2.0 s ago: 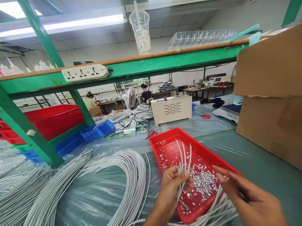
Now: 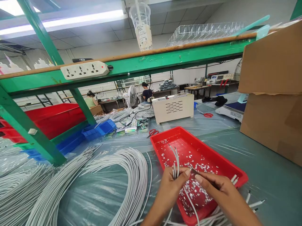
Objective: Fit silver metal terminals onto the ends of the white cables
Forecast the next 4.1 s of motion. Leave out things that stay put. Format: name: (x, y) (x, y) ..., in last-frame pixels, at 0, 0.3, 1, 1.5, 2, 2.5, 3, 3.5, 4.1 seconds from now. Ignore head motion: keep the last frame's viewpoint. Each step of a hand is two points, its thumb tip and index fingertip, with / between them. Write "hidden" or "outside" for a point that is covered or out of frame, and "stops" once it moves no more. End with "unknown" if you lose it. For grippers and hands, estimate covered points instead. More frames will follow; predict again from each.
small dark snips: (203, 178) (203, 178) (203, 180) (203, 180) (205, 180) (209, 173) (209, 169) (209, 167) (207, 166)
bunch of white cables: (176, 172) (177, 173) (175, 173) (175, 173) (176, 173) (178, 176) (180, 175) (183, 174) (185, 174)
single white cable: (190, 200) (191, 200) (192, 202) (192, 203) (192, 201) (194, 201) (196, 199) (194, 198) (193, 200)
left hand: (191, 170)/(194, 179) (191, 171)/(194, 183) (194, 174)/(194, 181) (192, 176)/(190, 179) (193, 173)/(192, 180) (193, 174)/(192, 179) (198, 178)/(195, 175) (196, 175)/(200, 183) (196, 178)/(205, 187)
right hand: (195, 178)/(187, 170) (195, 179)/(187, 171) (194, 181)/(187, 177) (194, 181)/(187, 177) (195, 182)/(188, 177) (193, 171)/(193, 171) (195, 171)/(196, 172) (196, 173)/(198, 175) (195, 168)/(196, 171)

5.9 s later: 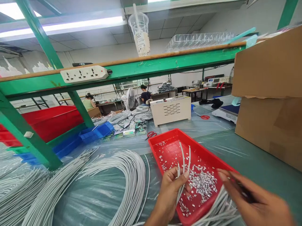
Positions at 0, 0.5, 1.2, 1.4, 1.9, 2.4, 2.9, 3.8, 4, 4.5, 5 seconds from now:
small dark snips: (243, 190) (208, 170) (205, 186) (204, 180) (200, 179) (202, 181) (203, 183) (208, 179) (208, 179) (209, 177) (208, 176)
bunch of white cables: (181, 177) (180, 175) (172, 173) (173, 173) (175, 175) (176, 176) (176, 176) (176, 179) (176, 179) (179, 179) (180, 179)
single white cable: (188, 169) (192, 183) (187, 200) (187, 200) (188, 201) (188, 201) (189, 201) (191, 202) (191, 202) (194, 200) (194, 201)
left hand: (189, 172)/(188, 176) (188, 172)/(189, 177) (183, 169)/(187, 170) (185, 169)/(189, 172) (188, 171)/(190, 177) (190, 172)/(191, 177) (192, 177)/(192, 183) (193, 179)/(192, 184) (195, 179)/(193, 185) (194, 180)/(191, 181) (195, 183)/(193, 183)
right hand: (214, 184)/(211, 173) (193, 170)/(197, 185) (189, 183)/(190, 186) (196, 177)/(191, 171) (193, 180)/(186, 178) (194, 183)/(196, 192) (195, 186)/(200, 196) (190, 180)/(190, 175) (190, 179)/(189, 174) (192, 180)/(190, 174) (194, 178)/(196, 182)

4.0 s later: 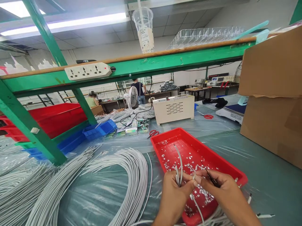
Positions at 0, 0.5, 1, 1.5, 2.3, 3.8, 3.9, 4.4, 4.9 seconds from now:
small dark snips: (213, 180) (214, 178) (213, 177) (212, 172) (209, 169) (218, 186) (215, 181) (213, 186) (209, 193)
bunch of white cables: (179, 178) (183, 179) (183, 179) (184, 179) (187, 178) (187, 183) (188, 182) (175, 174) (173, 173)
single white cable: hidden hidden hidden hidden hidden (197, 178) (200, 175) (199, 188) (189, 194)
left hand: (199, 180)/(198, 186) (198, 181)/(194, 181) (199, 183)/(196, 183) (196, 179)/(192, 178) (203, 184)/(201, 187) (200, 177)/(206, 188) (201, 180)/(206, 192) (188, 167)/(195, 172) (185, 167)/(190, 170)
right hand: (194, 179)/(193, 174) (196, 180)/(194, 174) (198, 179)/(200, 183) (198, 173)/(200, 178) (201, 171)/(203, 176) (209, 187)/(204, 177) (199, 178)/(200, 184) (198, 186)/(208, 208) (195, 188)/(198, 195)

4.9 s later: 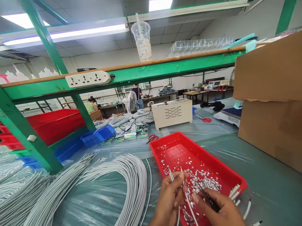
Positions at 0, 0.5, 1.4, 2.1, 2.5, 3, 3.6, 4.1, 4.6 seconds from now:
small dark snips: (209, 199) (203, 185) (204, 184) (205, 185) (206, 187) (206, 189) (210, 184) hidden hidden
bunch of white cables: (172, 179) (176, 182) (178, 183) (180, 184) (178, 183) (175, 184) (176, 185) (178, 185) (180, 185)
single white cable: (189, 202) (187, 205) (189, 208) (190, 209) (191, 209) (193, 211) (191, 204) (193, 200) (195, 195)
left hand: (184, 172)/(190, 175) (188, 176)/(191, 177) (193, 179)/(196, 190) (195, 179)/(191, 197) (194, 180)/(194, 202) (196, 188)/(193, 190) (196, 185)/(193, 191) unknown
right hand: (194, 194)/(198, 202) (195, 184)/(187, 181) (196, 188)/(199, 199) (197, 190)/(207, 203) (199, 191)/(204, 206) (197, 192)/(211, 211) (195, 187)/(195, 183) unknown

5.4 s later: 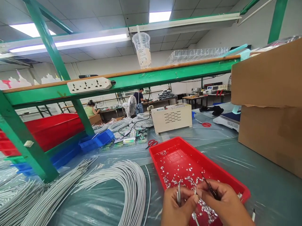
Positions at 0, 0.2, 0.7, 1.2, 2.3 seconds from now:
small dark snips: (211, 190) (211, 188) (211, 186) (210, 183) (205, 181)
bunch of white cables: (179, 195) (180, 196) (180, 194) (181, 197) (186, 199)
single white cable: (195, 215) (195, 216) (194, 215) (196, 216) (200, 222)
left hand: (198, 195)/(196, 200) (199, 195)/(197, 200) (197, 191)/(198, 203) (199, 195)/(197, 202) (204, 210)/(204, 216)
right hand: (196, 191)/(197, 193) (196, 190)/(199, 194) (196, 190)/(196, 188) (197, 188)/(199, 192) (197, 183)/(197, 181)

